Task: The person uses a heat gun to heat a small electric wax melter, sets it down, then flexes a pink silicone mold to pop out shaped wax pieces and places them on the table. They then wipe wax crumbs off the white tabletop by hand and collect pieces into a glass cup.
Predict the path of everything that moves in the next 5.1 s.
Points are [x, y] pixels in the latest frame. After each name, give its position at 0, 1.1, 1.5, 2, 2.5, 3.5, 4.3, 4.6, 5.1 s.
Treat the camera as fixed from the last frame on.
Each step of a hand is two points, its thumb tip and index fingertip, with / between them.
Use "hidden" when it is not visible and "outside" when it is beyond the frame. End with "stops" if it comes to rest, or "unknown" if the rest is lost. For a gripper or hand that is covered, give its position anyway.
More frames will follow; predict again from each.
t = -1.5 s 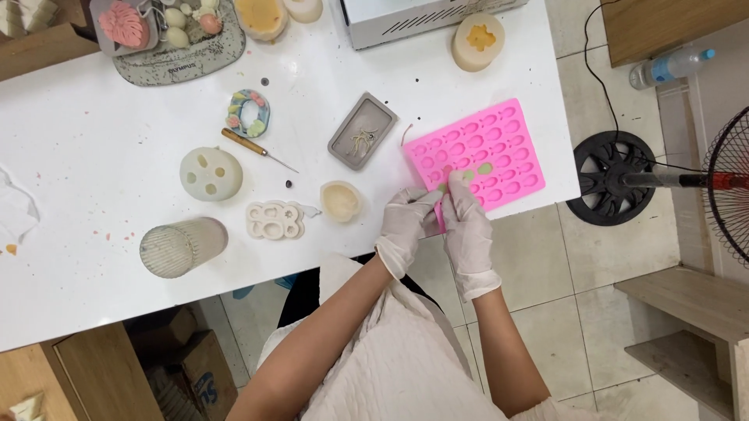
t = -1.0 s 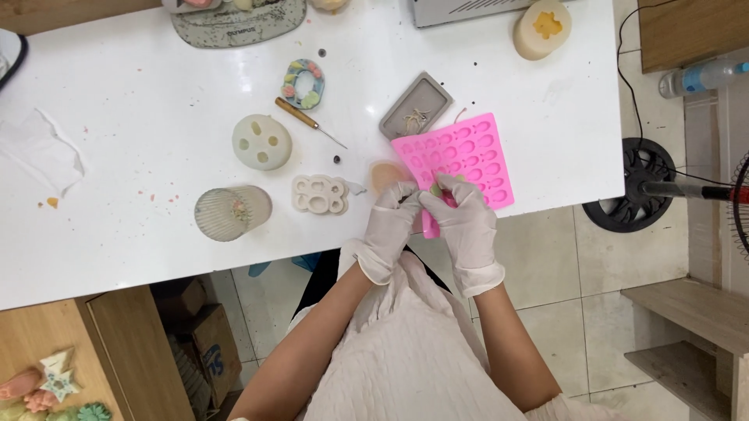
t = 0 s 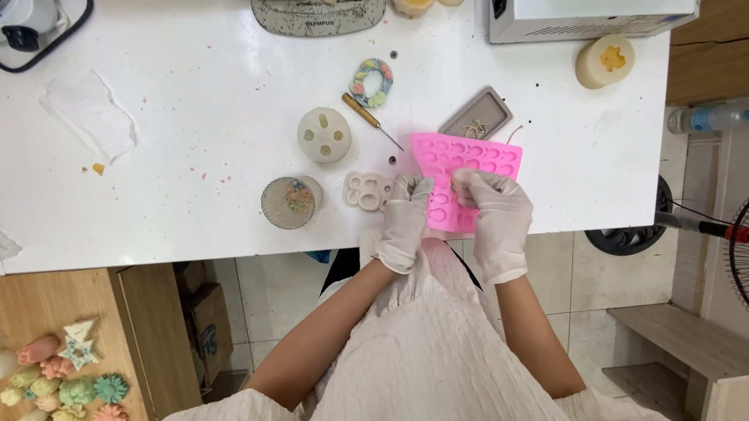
pink silicone mold: [463, 175] [456, 164] [454, 173] [451, 167] [445, 160] [436, 167] [432, 166] [438, 164] [454, 187]
small green wax pieces: hidden [470, 186] [475, 181] [459, 180] [471, 182] [488, 189] [465, 184] [454, 188] [439, 116]
left hand: [428, 184]/[427, 188] [446, 190]/[430, 162] [436, 184]/[432, 173] [443, 181]/[444, 180] [438, 201]/[440, 194] [425, 177]/[427, 171] [439, 181]/[442, 178] [442, 183]/[440, 175] [463, 191]/[453, 176]
right hand: [470, 176]/[463, 174] [457, 185]/[462, 177] [482, 182]/[479, 176] [469, 177]/[467, 177] [458, 180]/[468, 178] [484, 168]/[483, 170] [454, 186]/[451, 176] [449, 193]/[458, 184] [476, 187]/[481, 195]

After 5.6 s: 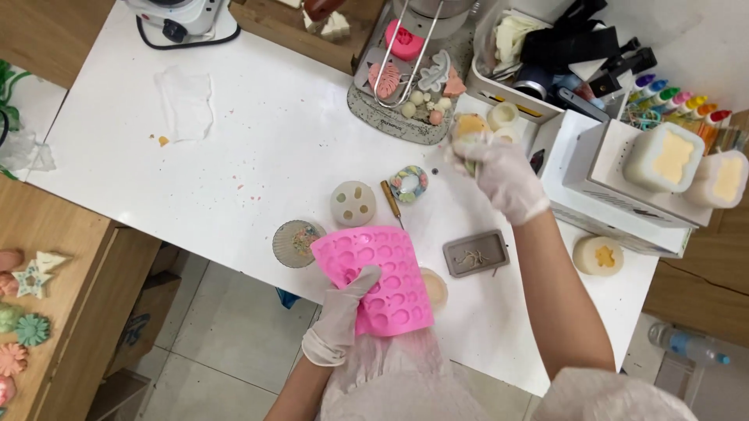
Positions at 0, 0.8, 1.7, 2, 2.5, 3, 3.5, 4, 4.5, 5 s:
pink silicone mold: [377, 278] [379, 264] [355, 263] [300, 263] [243, 269] [213, 269] [244, 253] [260, 254] [272, 242] [267, 248]
small green wax pieces: [472, 166] [440, 67] [378, 73] stops
left hand: [376, 271]/[378, 257] [381, 261]/[381, 244] [358, 261]/[359, 236] [306, 271]/[298, 240] [265, 278]/[256, 254] [234, 284]/[235, 272] [241, 242]/[260, 228] [240, 241]/[272, 237] [260, 231]/[279, 226] [260, 236]/[273, 222]
right hand: [461, 145]/[457, 147] [472, 77]/[467, 61] [445, 47]/[438, 46] [344, 196]/[338, 187] [259, 272]/[263, 256] [244, 272]/[247, 262] [263, 229]/[276, 243] [268, 239]/[278, 239] [287, 240]/[290, 235] [284, 231]/[277, 233]

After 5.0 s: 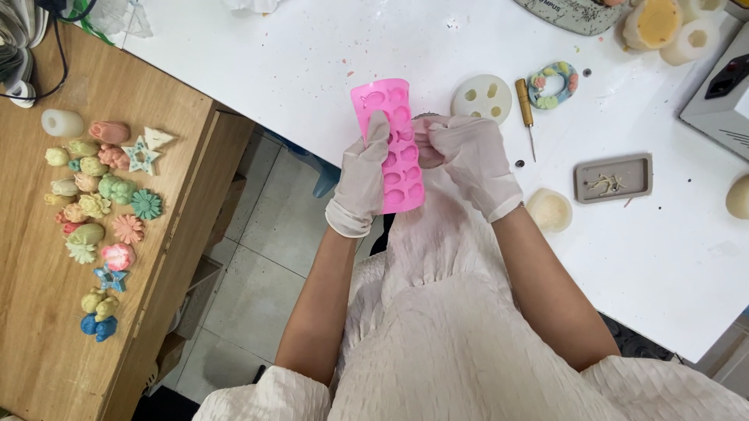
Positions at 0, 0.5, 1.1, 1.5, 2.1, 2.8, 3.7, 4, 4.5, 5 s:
pink silicone mold: [391, 145] [396, 149] [283, 11] [330, 5] [420, 44] [483, 67] [399, 49] outside [248, 77] outside
left hand: [383, 130]/[395, 118] [387, 129]/[405, 124] [312, 60]/[300, 38] outside [350, 29]/[365, 19] [418, 76]/[433, 38] [342, 11]/outside [275, 18]/outside [158, 79]/[203, 71] outside
right hand: [424, 125]/[411, 128] [419, 129]/[420, 129] [474, 117]/[479, 130] [515, 83]/[529, 55] outside [504, 31]/outside [405, 87]/[398, 42] outside [225, 19]/outside outside

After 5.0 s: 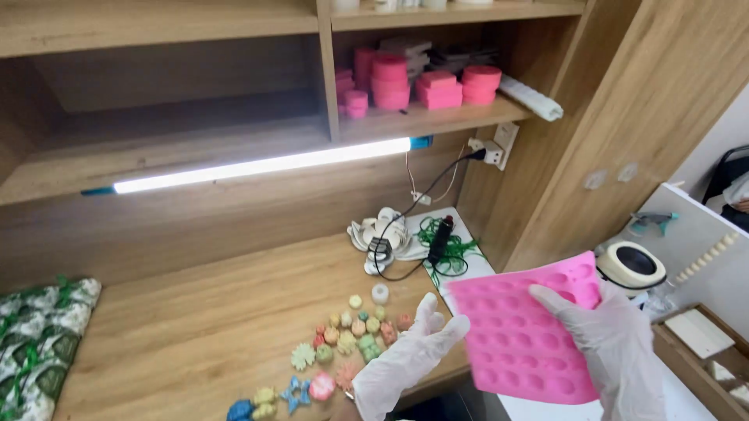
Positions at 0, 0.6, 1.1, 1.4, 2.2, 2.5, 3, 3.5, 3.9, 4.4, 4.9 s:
pink silicone mold: [532, 330] [424, 92] [423, 88] [418, 54] hidden hidden hidden hidden hidden hidden hidden
left hand: [462, 326]/[431, 302] [377, 62]/[369, 52] [367, 72]/[354, 57] [380, 24]/[377, 25] [534, 324]/[530, 294] outside outside outside outside outside outside/[549, 398]
right hand: [539, 292]/[564, 290] [476, 50]/[497, 22] [449, 48]/[448, 39] [459, 34]/[458, 21] [571, 218]/[546, 219] [645, 414]/[632, 390] outside outside outside outside outside

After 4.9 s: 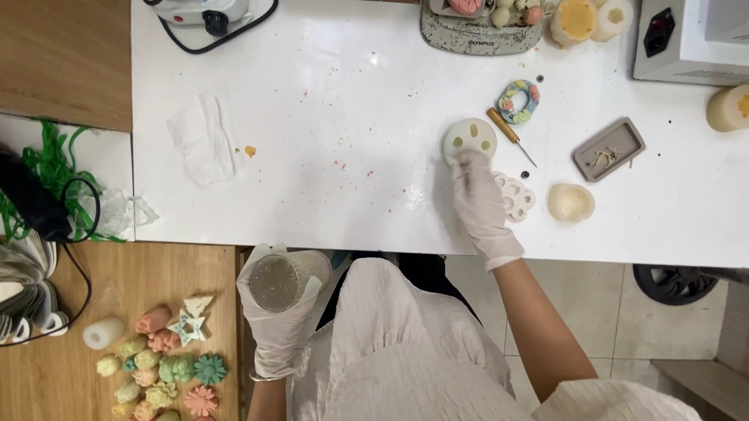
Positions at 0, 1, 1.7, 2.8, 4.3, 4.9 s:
ribbed glass cup: [284, 281] [339, 266] [368, 275] outside [343, 296] [351, 295]
round white four-hole mold: [469, 140] [652, 85] stops
small flat white mold: [513, 195] [513, 195] [513, 195] [513, 195] [559, 188] [616, 165]
small metal blade: hidden [504, 145] [504, 145] [504, 145] [506, 189] [510, 170]
left hand: [317, 280]/[265, 252] [375, 271]/[331, 231] [402, 279]/[359, 243] outside [383, 291]/[325, 268] [389, 294]/[334, 266]
right hand: [460, 166]/[465, 161] [536, 146]/[542, 146] [523, 144]/[531, 141] [350, 279]/[347, 259] [506, 194]/[513, 192] [511, 179]/[513, 181]

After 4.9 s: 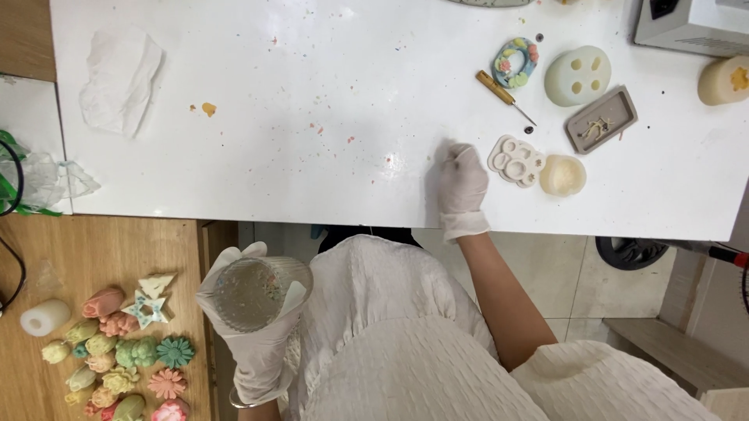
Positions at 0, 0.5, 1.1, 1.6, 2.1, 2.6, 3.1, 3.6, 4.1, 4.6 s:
ribbed glass cup: [260, 292] [272, 292] [298, 279] [310, 284] [321, 280] [320, 283] [325, 278] [320, 282] [305, 289] [318, 300]
small metal blade: [449, 145] [497, 121] [494, 114] [489, 110] [459, 114] [430, 127] [512, 114] [491, 123] [458, 115] [430, 85]
left hand: [304, 290]/[236, 262] [317, 288]/[254, 256] [339, 282]/[280, 243] [350, 283]/[292, 249] [360, 277]/[299, 245] [359, 281]/[304, 249] [364, 277]/[305, 243] [358, 282]/[301, 245] [344, 287]/[282, 253] [353, 290]/[290, 275]
right hand: [452, 154]/[453, 156] [492, 125]/[495, 130] [493, 123]/[498, 129] [483, 118]/[488, 124] [457, 128]/[460, 128] [431, 138]/[432, 135] [506, 124]/[510, 126] [486, 126]/[487, 135] [458, 122]/[458, 130] [431, 97]/[432, 100]

